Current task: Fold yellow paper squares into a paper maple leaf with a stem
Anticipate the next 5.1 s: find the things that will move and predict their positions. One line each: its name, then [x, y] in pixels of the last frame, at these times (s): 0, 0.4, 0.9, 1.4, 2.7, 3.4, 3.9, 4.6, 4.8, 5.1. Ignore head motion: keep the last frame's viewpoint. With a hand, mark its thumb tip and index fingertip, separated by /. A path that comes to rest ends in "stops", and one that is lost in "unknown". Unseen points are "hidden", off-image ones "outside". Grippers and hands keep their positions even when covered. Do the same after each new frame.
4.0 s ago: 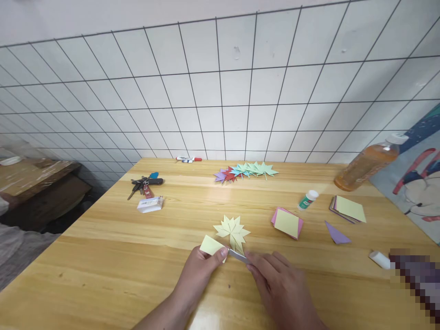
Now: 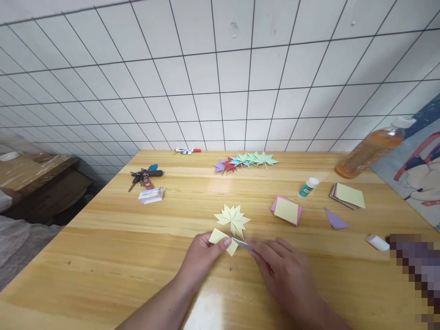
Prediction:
yellow paper piece: [221, 239] [221, 239] [222, 241] [225, 242] [221, 238] [223, 239] [227, 245] [231, 250] stops
left hand: [232, 242]/[231, 246] [231, 241]/[233, 242] [233, 240]/[234, 246] [226, 235]/[232, 239] [221, 227]/[230, 228] [223, 230]/[231, 230] [230, 238]/[235, 240] [226, 235]/[234, 231] stops

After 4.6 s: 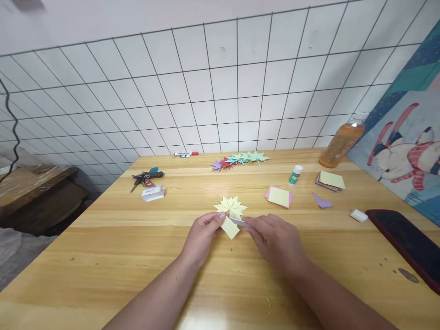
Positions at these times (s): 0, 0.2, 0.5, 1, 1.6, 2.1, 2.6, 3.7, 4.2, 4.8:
left hand: [225, 214]/[231, 213] [226, 215]/[233, 213] [225, 213]/[232, 213] [230, 215]/[237, 214] [226, 218]/[233, 218] [227, 219]/[234, 220] [226, 217]/[232, 221] [227, 217]/[236, 218] [229, 223]/[237, 228] [230, 223]/[238, 223]
right hand: [251, 227]/[244, 220] [252, 227]/[242, 219] [251, 228]/[242, 220] [253, 224]/[244, 217] [247, 227]/[239, 219] [249, 228]/[240, 220] [251, 227]/[241, 219] [249, 227]/[241, 219] [252, 225]/[243, 217] [237, 229]/[240, 237]

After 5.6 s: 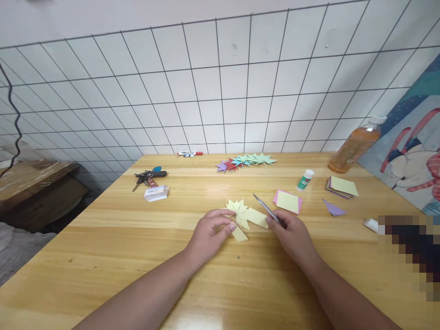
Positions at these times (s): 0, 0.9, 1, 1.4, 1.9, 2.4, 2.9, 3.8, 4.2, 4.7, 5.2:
yellow paper piece: [238, 233] [233, 237] [235, 235] [236, 230] [233, 237] [238, 235] [239, 235] [242, 235] [243, 243] [245, 242] [246, 255]
yellow paper strip: [257, 217] [266, 204] stops
silver utility knife: [269, 211] [278, 215] [276, 220] [278, 223] stops
left hand: [235, 225]/[238, 227] [233, 227]/[236, 230] [234, 225]/[238, 229] [235, 219]/[236, 222] [226, 214]/[241, 222] [244, 235]/[241, 238] [243, 235]/[240, 237] [244, 239]/[239, 248] [246, 242]/[238, 253] [246, 243]/[247, 234] [245, 250]/[247, 255]
right hand: [267, 218]/[270, 226] [276, 214]/[272, 202] [266, 217]/[262, 209] [247, 231]/[239, 234] [256, 238]/[241, 234] [249, 233]/[243, 236] [248, 235]/[244, 236] [248, 238]/[250, 240] [245, 243]/[253, 244] [245, 243]/[253, 246] [245, 255]/[251, 255]

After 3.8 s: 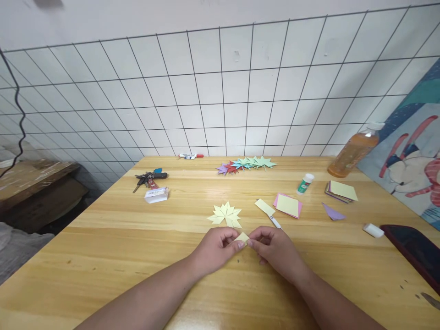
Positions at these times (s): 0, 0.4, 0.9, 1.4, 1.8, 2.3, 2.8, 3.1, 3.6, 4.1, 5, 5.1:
yellow paper piece: [242, 238] [243, 246] [245, 246] [246, 259] [247, 257] [244, 254] [248, 259] [247, 255] [247, 257] [247, 258] [254, 258] [257, 258]
left hand: [244, 243]/[239, 251] [246, 246]/[237, 257] [246, 247]/[247, 237] [245, 254]/[247, 259] [242, 248]/[245, 245] [241, 247]/[243, 249] [242, 250]/[245, 256] [241, 250]/[243, 253] [239, 253]/[242, 256] [242, 252]/[244, 259] [245, 258]/[254, 258] [246, 261]/[256, 261]
right hand: [248, 241]/[250, 244] [245, 246]/[252, 248] [245, 247]/[253, 250] [245, 259]/[250, 259] [248, 252]/[251, 260] [249, 248]/[248, 261] [248, 251]/[249, 258] [251, 250]/[247, 256] [249, 253]/[248, 257] [249, 253]/[249, 256] [256, 249]/[255, 252] [260, 251]/[258, 252]

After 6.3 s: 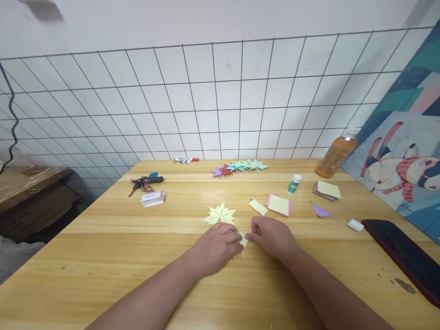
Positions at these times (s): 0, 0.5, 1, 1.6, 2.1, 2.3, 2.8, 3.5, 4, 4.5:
green and white glue stick: [294, 183] [294, 183] [280, 182] [252, 228] [247, 227] [249, 224] [246, 229] [255, 226] [247, 229] [260, 219]
left hand: [238, 251]/[244, 252] [239, 255]/[244, 253] [239, 261]/[246, 253] [241, 273]/[246, 254] [244, 277]/[244, 257] [244, 278]/[246, 255] [245, 282]/[244, 256] stops

